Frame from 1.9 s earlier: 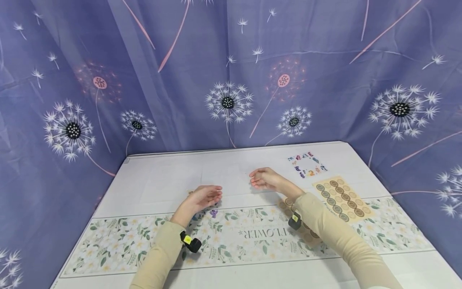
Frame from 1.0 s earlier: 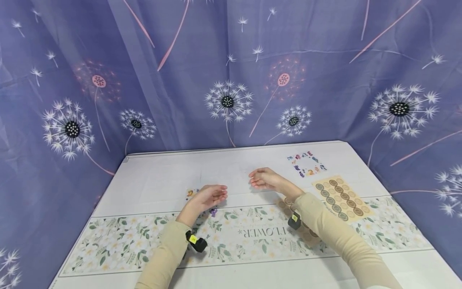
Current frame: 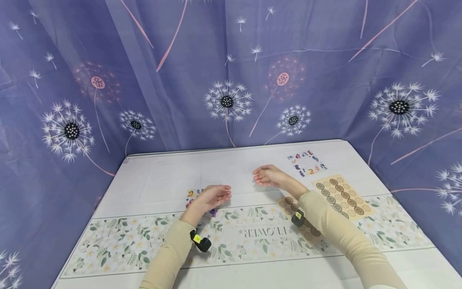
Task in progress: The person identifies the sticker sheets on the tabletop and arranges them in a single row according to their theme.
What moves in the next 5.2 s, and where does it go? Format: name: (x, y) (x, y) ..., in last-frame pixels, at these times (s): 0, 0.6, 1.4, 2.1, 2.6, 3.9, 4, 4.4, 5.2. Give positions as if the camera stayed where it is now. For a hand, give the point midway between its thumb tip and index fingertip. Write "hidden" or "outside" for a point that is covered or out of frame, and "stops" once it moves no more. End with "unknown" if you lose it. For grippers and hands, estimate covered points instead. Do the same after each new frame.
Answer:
left hand: (232, 189) (235, 189) (241, 186) (243, 184) (249, 184) (261, 179) (262, 178) (266, 177) (277, 177)
right hand: (258, 175) (261, 174) (267, 171) (272, 170) (281, 169) (304, 163) (305, 163) (312, 160) (323, 156)

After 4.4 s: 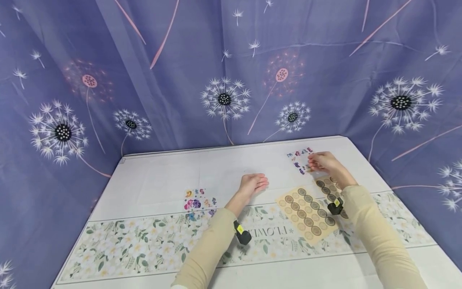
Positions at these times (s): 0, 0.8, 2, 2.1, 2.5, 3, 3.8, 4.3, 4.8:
clear sticker sheet with colorful cartoon border: (305, 161) (305, 161) (305, 161) (305, 161) (307, 160) (305, 160) (299, 162) (297, 162) (295, 164)
left hand: (266, 176) (277, 176) (288, 176) (287, 174) (287, 173) (290, 174) (293, 173) (291, 172) (289, 171)
right hand: (312, 158) (323, 154) unknown

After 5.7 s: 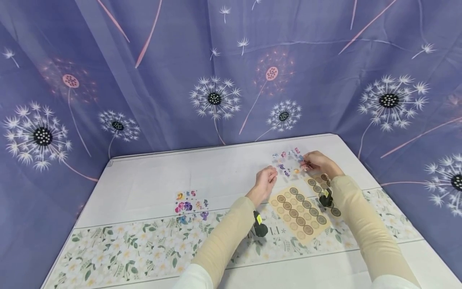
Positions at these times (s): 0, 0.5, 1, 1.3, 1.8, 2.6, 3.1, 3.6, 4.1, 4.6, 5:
clear sticker sheet with colorful cartoon border: (289, 165) (287, 169) (285, 171) (284, 171) (283, 171) (278, 172) (277, 171) (275, 173) (272, 173) (270, 174) (268, 174)
left hand: (276, 169) (281, 172) (279, 174) (277, 175) (273, 174) (267, 174) (266, 174) (263, 175) (260, 175) (258, 177) (256, 177)
right hand: (304, 159) (300, 163) (298, 164) (297, 162) (296, 163) (292, 163) (291, 164) (289, 165) (287, 166) stops

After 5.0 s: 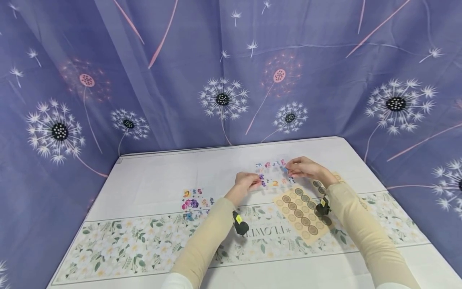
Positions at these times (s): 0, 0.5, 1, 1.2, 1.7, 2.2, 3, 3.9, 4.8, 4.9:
clear sticker sheet with colorful cartoon border: (274, 174) (273, 174) (271, 176) (271, 176) (269, 178) (269, 177) (265, 179) (259, 182) (251, 188) (249, 189)
left hand: (262, 177) (261, 177) (260, 179) (259, 179) (258, 180) (258, 180) (254, 182) (247, 184) (238, 189) (237, 190)
right hand: (289, 167) (288, 167) (287, 168) (286, 168) (285, 169) (285, 168) (281, 171) (275, 175) (267, 181) (265, 183)

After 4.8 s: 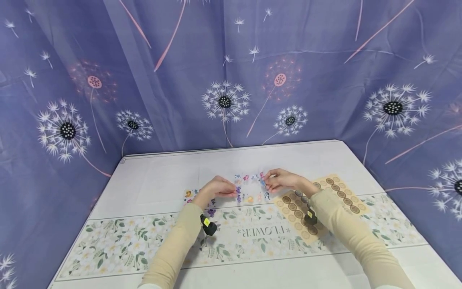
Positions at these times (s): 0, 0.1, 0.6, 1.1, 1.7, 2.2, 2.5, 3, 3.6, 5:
clear sticker sheet with colorful cartoon border: (252, 189) (250, 189) (245, 191) (242, 193) (238, 197) stops
left hand: (239, 189) (238, 190) (233, 192) (228, 198) (224, 200) (224, 202) (223, 201) (226, 193) (232, 185) (253, 187)
right hand: (267, 182) (266, 183) (261, 186) (258, 189) (255, 192) (257, 192) (259, 192) (261, 187) (269, 172) (288, 174)

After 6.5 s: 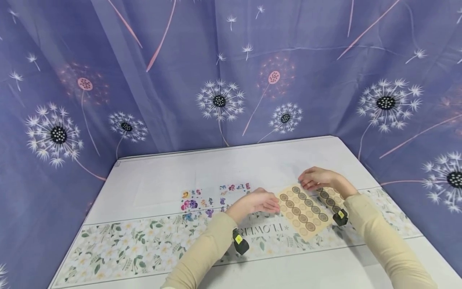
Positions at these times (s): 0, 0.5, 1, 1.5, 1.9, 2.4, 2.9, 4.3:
tan sheet of round stickers: (303, 212) (306, 212) (304, 213) (303, 213) (302, 214) (300, 211) (292, 203) (274, 195)
left hand: (280, 202) (283, 205) (279, 206) (278, 206) (278, 202) (274, 201) (274, 197) (258, 185)
right hand: (303, 179) (307, 181) (305, 186) (307, 187) (305, 189) (302, 191) (300, 187) (287, 179)

